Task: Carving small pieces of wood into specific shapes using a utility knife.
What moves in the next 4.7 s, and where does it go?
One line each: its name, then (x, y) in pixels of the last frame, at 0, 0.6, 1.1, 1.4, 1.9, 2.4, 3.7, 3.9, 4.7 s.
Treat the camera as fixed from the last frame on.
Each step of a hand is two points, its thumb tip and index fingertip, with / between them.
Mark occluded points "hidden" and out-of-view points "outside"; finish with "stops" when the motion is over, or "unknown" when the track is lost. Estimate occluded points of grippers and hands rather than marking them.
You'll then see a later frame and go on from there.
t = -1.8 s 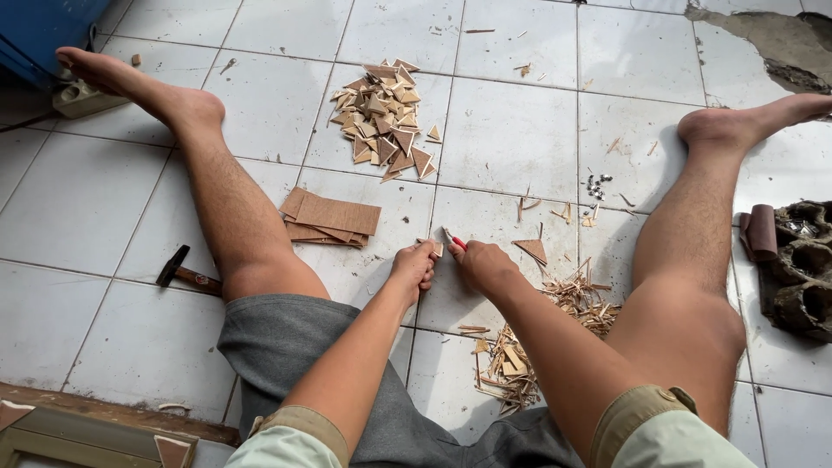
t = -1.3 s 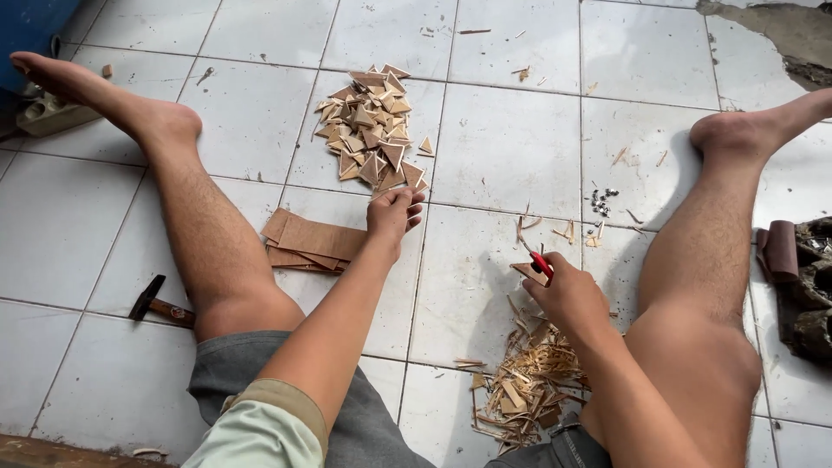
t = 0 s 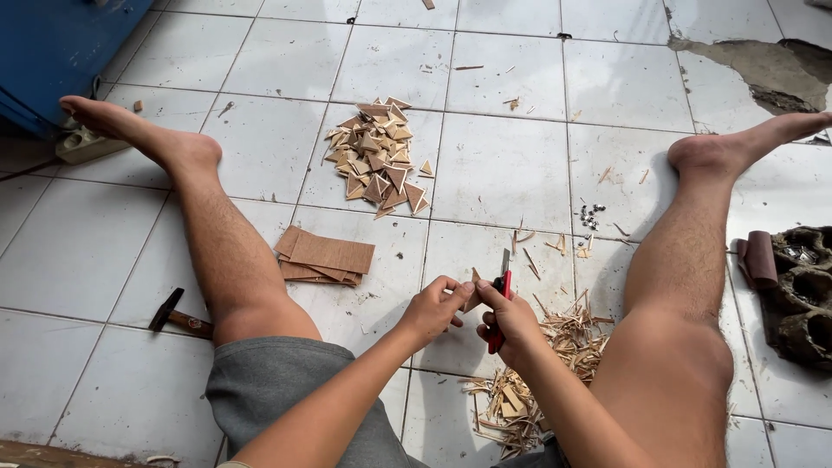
red utility knife: (501, 296) (484, 295) (469, 300) (466, 292) (484, 287) (473, 302) (473, 305) (473, 305) (463, 294)
small plywood triangle: (474, 279) (442, 279) (438, 285) (442, 286) (462, 307) (442, 279) stops
left hand: (474, 285)/(464, 297) (435, 284)/(436, 283) (432, 287)/(433, 287) (437, 290)/(435, 290) (464, 304)/(462, 312) (435, 279)/(440, 292) stops
right hand: (479, 286)/(481, 288) (473, 297)/(478, 301) (468, 307)/(482, 315) (466, 299)/(478, 309) (468, 292)/(469, 303) (470, 304)/(478, 315) (466, 309)/(480, 317) (467, 308)/(480, 317) (461, 295)/(477, 308)

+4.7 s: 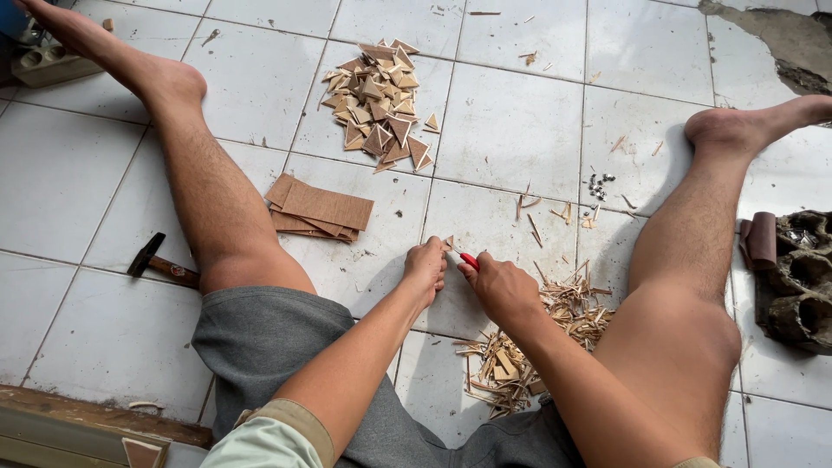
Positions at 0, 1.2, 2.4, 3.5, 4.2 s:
red utility knife: (468, 260) (486, 253) (496, 265) (472, 267) (469, 275)
small plywood triangle: (447, 244) (443, 238) (422, 227) (445, 250) (447, 251)
left hand: (441, 244)/(438, 254) (440, 224)/(434, 255) (431, 223)/(420, 228) (435, 244)/(442, 259) (438, 248)/(445, 259)
right hand: (467, 261)/(481, 276) (489, 253)/(480, 278) (486, 249)/(473, 248) (470, 267)/(473, 287) (461, 275)/(474, 292)

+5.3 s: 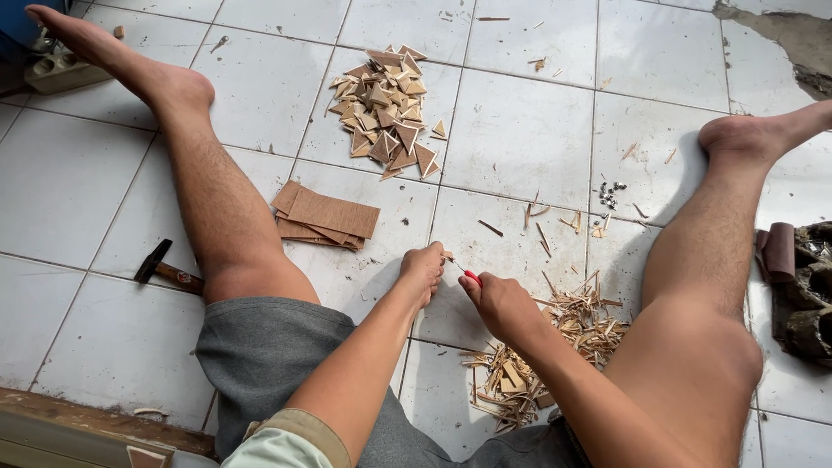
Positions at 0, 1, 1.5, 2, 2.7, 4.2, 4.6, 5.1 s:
red utility knife: (471, 277) (463, 271) (527, 251) (623, 219) (555, 256) (494, 255) (479, 243) (491, 274)
small plywood triangle: (446, 256) (449, 259) (411, 163) hidden hidden hidden hidden hidden
plywood strip: (334, 213) (334, 213) (334, 213) (334, 213) (321, 206) (468, 246) stops
left hand: (441, 252)/(441, 262) (442, 254)/(442, 266) (426, 166)/(422, 185) (554, 203)/(538, 165) (397, 237)/(418, 201) (456, 268)/(462, 240) (461, 260)/(456, 248) (463, 257)/(455, 247)
right hand: (462, 276)/(477, 299) (459, 269)/(473, 294) (526, 249)/(517, 287) (646, 200)/(612, 223) (567, 232)/(543, 252) (490, 259)/(495, 273) (476, 250)/(486, 264) (488, 285)/(496, 298)

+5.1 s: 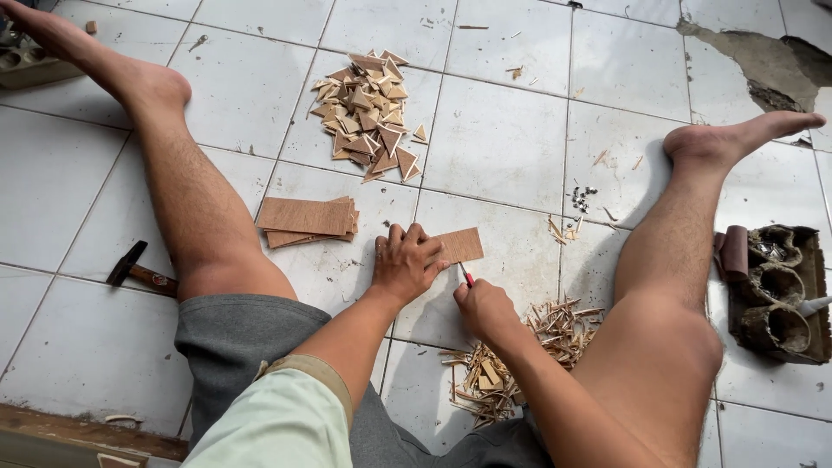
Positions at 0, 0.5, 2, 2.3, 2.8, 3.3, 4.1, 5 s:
red utility knife: (468, 278) (493, 271) (446, 245) (445, 244) (454, 292) (480, 258) (530, 239) (444, 245)
plywood strip: (449, 248) (451, 284) (437, 247) (436, 247) (440, 246) (445, 271) (443, 243) (431, 254)
left hand: (442, 261)/(434, 252) (440, 295)/(441, 285) (427, 265)/(427, 253) (429, 262)/(424, 255) (430, 263)/(424, 256) (437, 270)/(443, 269) (436, 250)/(437, 227) (429, 257)/(428, 257)
right hand: (466, 288)/(473, 301) (469, 285)/(481, 260) (442, 255)/(455, 270) (441, 252)/(455, 270) (449, 304)/(462, 318) (461, 271)/(469, 262) (517, 237)/(512, 245) (443, 256)/(452, 266)

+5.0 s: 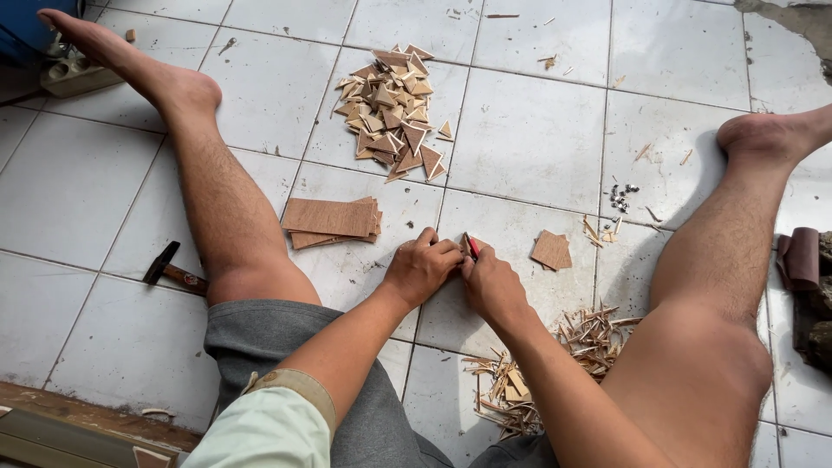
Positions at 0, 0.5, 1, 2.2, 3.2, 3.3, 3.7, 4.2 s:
red utility knife: (472, 247) (488, 299) (510, 275) (475, 239) (500, 314) (510, 293) (512, 267) (498, 268)
plywood strip: (459, 252) (473, 258) (472, 255) (465, 240) (479, 251) (477, 256) (471, 295) (468, 279)
left hand: (456, 258)/(454, 258) (462, 267)/(455, 263) (460, 239)/(461, 242) (463, 249)/(454, 243) (469, 259)/(465, 242) (467, 258)/(478, 243) (469, 309)/(467, 283) (463, 274)/(471, 271)
right hand: (471, 259)/(480, 269) (482, 314)/(493, 326) (502, 284)/(499, 298) (472, 248)/(483, 259) (491, 327)/(499, 339) (493, 306)/(503, 308) (491, 285)/(499, 272) (484, 284)/(490, 278)

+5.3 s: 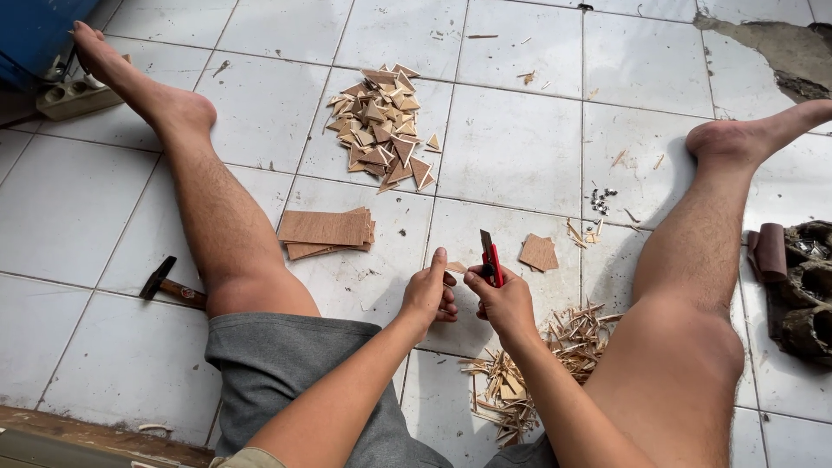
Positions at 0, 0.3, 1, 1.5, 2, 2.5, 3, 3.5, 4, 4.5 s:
red utility knife: (491, 263) (475, 280) (465, 295) (464, 296) (470, 288) (460, 293) (456, 286) (494, 269) (482, 269) (464, 289)
left hand: (442, 253)/(450, 282) (434, 255)/(441, 276) (427, 266)/(436, 275) (427, 267)/(437, 277) (425, 264)/(436, 275) (426, 263)/(436, 276) (427, 263)/(436, 277) (452, 270)/(449, 284) (447, 269)/(445, 280) (429, 261)/(432, 273)
right hand: (465, 277)/(471, 278) (468, 290)/(467, 292) (461, 301)/(471, 312) (460, 301)/(472, 312) (464, 293)/(476, 310) (454, 299)/(466, 316) (452, 291)/(465, 307) (476, 279)/(485, 300) (470, 269)/(467, 293) (463, 290)/(473, 305)

